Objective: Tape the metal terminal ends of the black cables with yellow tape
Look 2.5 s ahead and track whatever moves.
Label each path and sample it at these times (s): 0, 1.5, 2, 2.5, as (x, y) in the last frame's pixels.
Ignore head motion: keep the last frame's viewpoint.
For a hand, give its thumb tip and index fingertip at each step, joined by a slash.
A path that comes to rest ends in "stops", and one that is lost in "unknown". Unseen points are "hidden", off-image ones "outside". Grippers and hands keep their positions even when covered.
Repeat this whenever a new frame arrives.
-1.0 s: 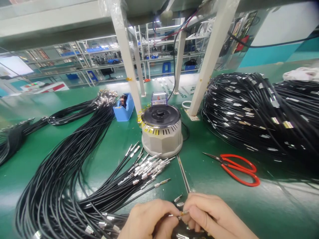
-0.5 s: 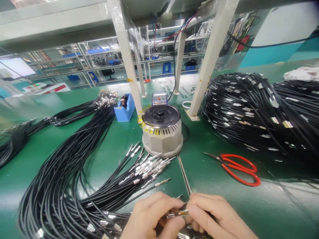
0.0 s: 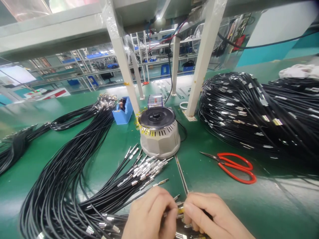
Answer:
left hand: (167, 206)/(174, 214) (182, 217)/(174, 231) (176, 216)/(172, 222) (146, 211)/(153, 207)

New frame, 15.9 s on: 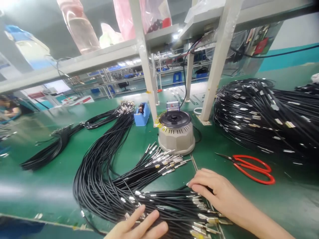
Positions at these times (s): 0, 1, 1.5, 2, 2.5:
black cable with metal terminal: hidden hidden hidden (167, 173) (174, 164)
left hand: (153, 237)/(165, 230) (171, 219)/(173, 205) (164, 183)/(167, 174) (157, 183)/(161, 168) (168, 165)/(171, 169)
right hand: (191, 182)/(191, 192) (186, 162)/(182, 165) (176, 171)/(172, 173) (178, 159)/(183, 170) (182, 162)/(179, 169)

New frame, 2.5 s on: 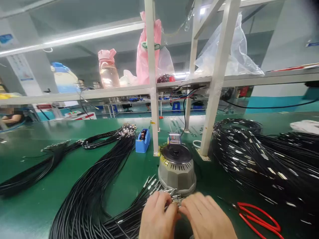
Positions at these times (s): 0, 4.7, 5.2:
black cable with metal terminal: (178, 208) (186, 235) outside
left hand: (171, 208)/(174, 214) (182, 233)/outside outside

